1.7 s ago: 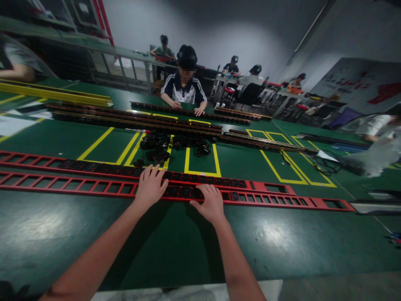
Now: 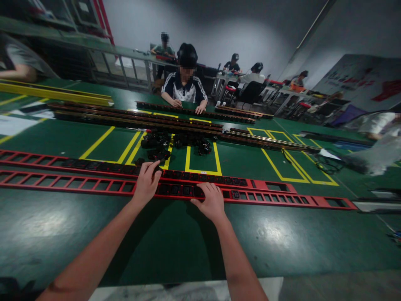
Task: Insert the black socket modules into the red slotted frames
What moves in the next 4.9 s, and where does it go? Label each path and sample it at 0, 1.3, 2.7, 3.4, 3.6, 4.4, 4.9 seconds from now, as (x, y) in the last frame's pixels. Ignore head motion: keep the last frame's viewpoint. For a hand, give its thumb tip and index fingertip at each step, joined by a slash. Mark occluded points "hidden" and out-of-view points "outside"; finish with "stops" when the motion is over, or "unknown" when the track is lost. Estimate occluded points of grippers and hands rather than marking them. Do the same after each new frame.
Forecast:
black socket module: (157, 170) (163, 177) stops
left hand: (159, 170)/(160, 161) (167, 177)/(167, 171) (168, 177)/(170, 172) stops

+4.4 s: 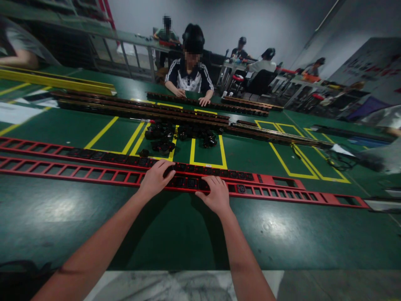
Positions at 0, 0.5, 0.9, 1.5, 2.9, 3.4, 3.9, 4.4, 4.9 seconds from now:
black socket module: (169, 171) (169, 171) (169, 170) (169, 171) (195, 184) stops
left hand: (174, 170)/(176, 165) (174, 170)/(176, 165) (174, 170)/(176, 165) (176, 172)/(175, 165) (190, 187)/(195, 180) (190, 185)/(195, 178) (191, 188)/(191, 186) (190, 189)/(194, 187) (192, 191)/(194, 189)
right hand: (197, 191)/(201, 179) (197, 190)/(201, 179) (197, 191)/(201, 179) (197, 191)/(202, 179) (200, 188)/(199, 183) (200, 187)/(198, 184) (199, 188)/(198, 181) (199, 187)/(202, 188) (197, 191)/(202, 186)

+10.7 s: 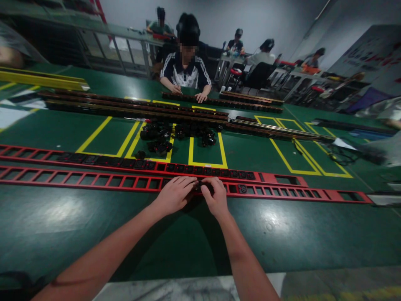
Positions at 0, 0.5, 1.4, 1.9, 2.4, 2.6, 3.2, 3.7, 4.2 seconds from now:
black socket module: (200, 185) (200, 185) (201, 185) (200, 185) (207, 182) (207, 183) (218, 179) (219, 180) (252, 183)
right hand: (204, 185)/(202, 183) (203, 185)/(202, 183) (204, 185)/(202, 183) (203, 185)/(202, 183) (205, 184)/(210, 177) (206, 185)/(208, 177) (216, 182)/(219, 173) (217, 183)/(219, 175) (250, 182)/(254, 176)

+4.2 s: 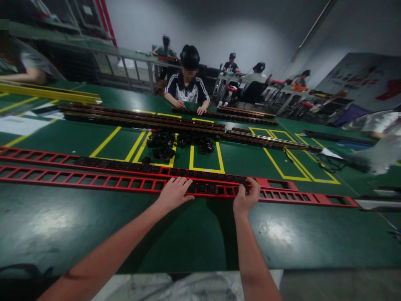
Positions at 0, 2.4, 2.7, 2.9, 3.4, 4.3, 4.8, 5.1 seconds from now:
long red slotted frame: (186, 188) (137, 178) (145, 182) (138, 186) stops
black socket module: (246, 186) hidden hidden (205, 188) (204, 189) (175, 182) (171, 185) hidden
left hand: (194, 196)/(192, 181) (177, 189)/(175, 180) (182, 188)/(180, 180) (181, 188)/(181, 180) (151, 177)/(158, 174) (147, 176)/(155, 177) (148, 176)/(155, 177) (145, 175)/(153, 174)

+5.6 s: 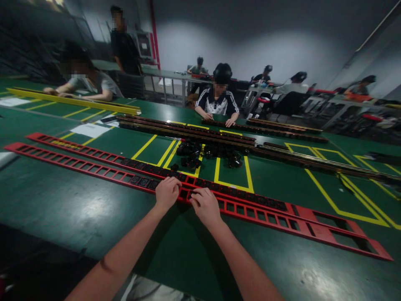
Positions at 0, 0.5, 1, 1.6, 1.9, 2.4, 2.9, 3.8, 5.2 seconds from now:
black socket module: (174, 168) (174, 168) (174, 168) (175, 168) (176, 167) (183, 168) (181, 181) hidden hidden
left hand: (175, 184)/(180, 187) (175, 185)/(180, 188) (178, 186)/(183, 188) (176, 171)/(175, 161) (178, 168)/(179, 166) (186, 169)/(186, 167) (187, 184)/(185, 176) (188, 197)/(196, 191) (180, 204)/(186, 189)
right hand: (192, 198)/(190, 198) (196, 204)/(197, 198) (201, 196)/(199, 198) (227, 188)/(222, 187) (225, 189)/(219, 188) (219, 190)/(214, 189) (217, 191)/(212, 189) (214, 191)/(209, 191) (210, 195)/(205, 196)

